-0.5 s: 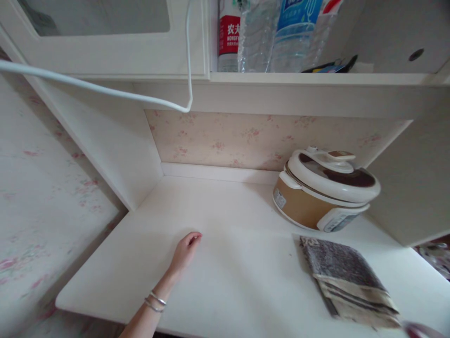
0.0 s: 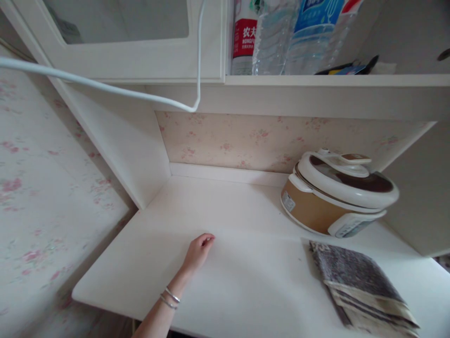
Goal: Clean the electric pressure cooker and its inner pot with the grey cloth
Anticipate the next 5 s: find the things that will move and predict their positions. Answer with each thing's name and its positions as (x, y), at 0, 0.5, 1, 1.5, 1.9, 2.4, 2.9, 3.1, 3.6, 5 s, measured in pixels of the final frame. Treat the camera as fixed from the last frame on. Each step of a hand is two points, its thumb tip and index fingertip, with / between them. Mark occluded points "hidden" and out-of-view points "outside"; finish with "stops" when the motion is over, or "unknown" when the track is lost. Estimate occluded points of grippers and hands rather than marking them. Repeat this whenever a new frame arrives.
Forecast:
left hand: (212, 239)/(216, 240) (225, 235)/(220, 246) (242, 247)/(232, 257) (241, 250)/(231, 260) stops

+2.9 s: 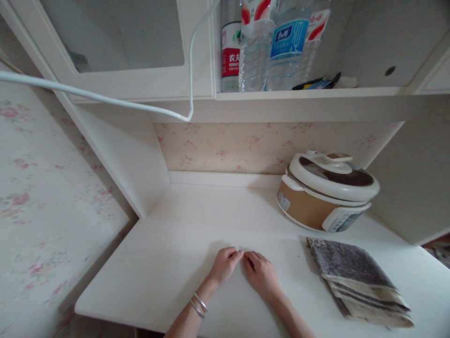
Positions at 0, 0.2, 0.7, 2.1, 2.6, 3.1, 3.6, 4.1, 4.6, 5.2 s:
right hand: (246, 257)/(242, 260) (246, 258)/(242, 260) (246, 257)/(241, 258) (246, 257)/(241, 259) (246, 257)/(241, 259) (246, 257)/(242, 260) (246, 258)/(242, 260) (246, 257)/(242, 261) (246, 258)/(241, 261) (246, 266)/(246, 276)

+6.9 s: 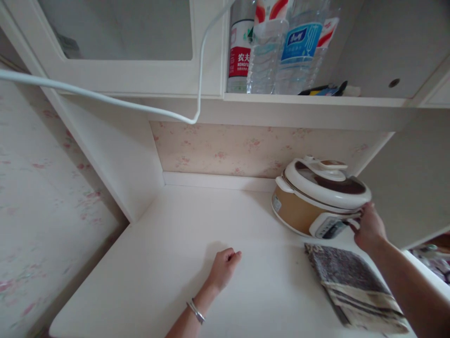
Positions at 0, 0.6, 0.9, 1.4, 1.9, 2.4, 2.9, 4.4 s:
gold and white electric pressure cooker: (313, 214) (302, 216) (296, 216) (286, 218) (253, 229) (247, 231) hidden (245, 231)
brown and white cooker lid: (327, 180) (313, 181) (306, 182) (295, 182) (253, 184) (250, 189) (249, 186) (242, 174)
left hand: (241, 253)/(231, 264) (240, 252)/(230, 265) (240, 252)/(231, 264) (244, 255)/(235, 267) (256, 201)/(248, 203) (262, 179)/(257, 167) (266, 172)/(250, 164) (249, 159)/(238, 157)

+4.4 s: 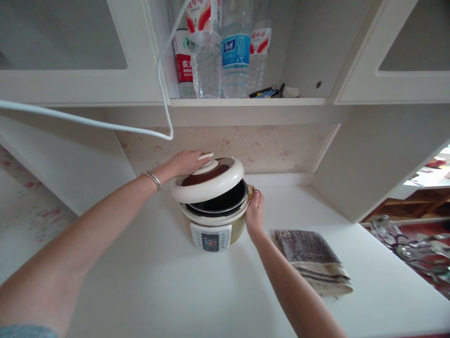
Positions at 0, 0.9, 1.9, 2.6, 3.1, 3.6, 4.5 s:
gold and white electric pressure cooker: (214, 228) (198, 233) (147, 214) stops
brown and white cooker lid: (208, 175) (196, 188) (132, 177) (131, 179) (131, 179) (131, 179) (138, 180)
folded grey striped cloth: (313, 261) (313, 261) (313, 261) hidden hidden (292, 256) (196, 271)
left hand: (210, 160)/(204, 159) (203, 177)/(200, 168) (134, 169)/(136, 159) (143, 195)/(145, 181) (145, 197)/(146, 183) (105, 208)/(110, 201) (149, 299)/(153, 280)
right hand: (257, 194)/(256, 190) (241, 194)/(239, 188) (172, 194)/(187, 187) unknown

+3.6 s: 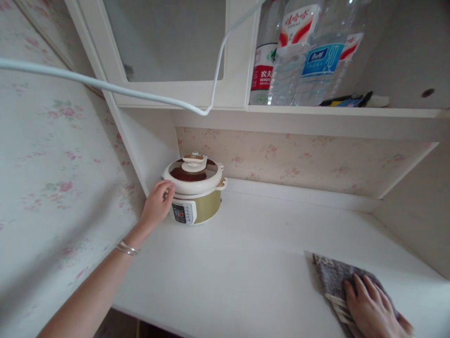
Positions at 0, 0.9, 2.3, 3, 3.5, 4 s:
folded grey striped cloth: (349, 292) (232, 269) stops
left hand: (175, 190)/(176, 186) (193, 280)/(197, 263) (196, 275)/(196, 262) (197, 275)/(197, 262) (199, 276)/(197, 263) (195, 276)/(197, 263)
right hand: (338, 289)/(344, 261) (175, 158)/(186, 152) (174, 161)/(184, 159) stops

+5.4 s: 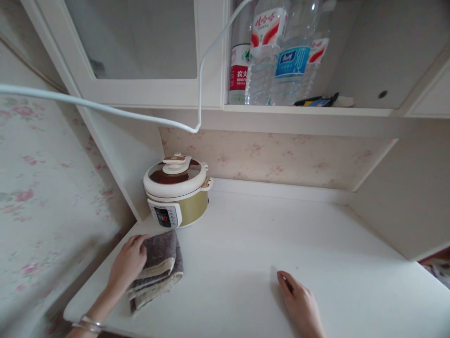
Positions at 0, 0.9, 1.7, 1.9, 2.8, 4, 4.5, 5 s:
folded grey striped cloth: (157, 268) (152, 258) stops
left hand: (144, 247)/(148, 236) (211, 273)/(214, 281) (217, 287)/(223, 295) (217, 287)/(223, 295) (222, 285)/(231, 272) (226, 287)/(235, 278) stops
right hand: (281, 276)/(277, 275) (278, 276)/(273, 275) (277, 276)/(273, 274) (276, 275)/(280, 293) (279, 281)/(272, 266) unknown

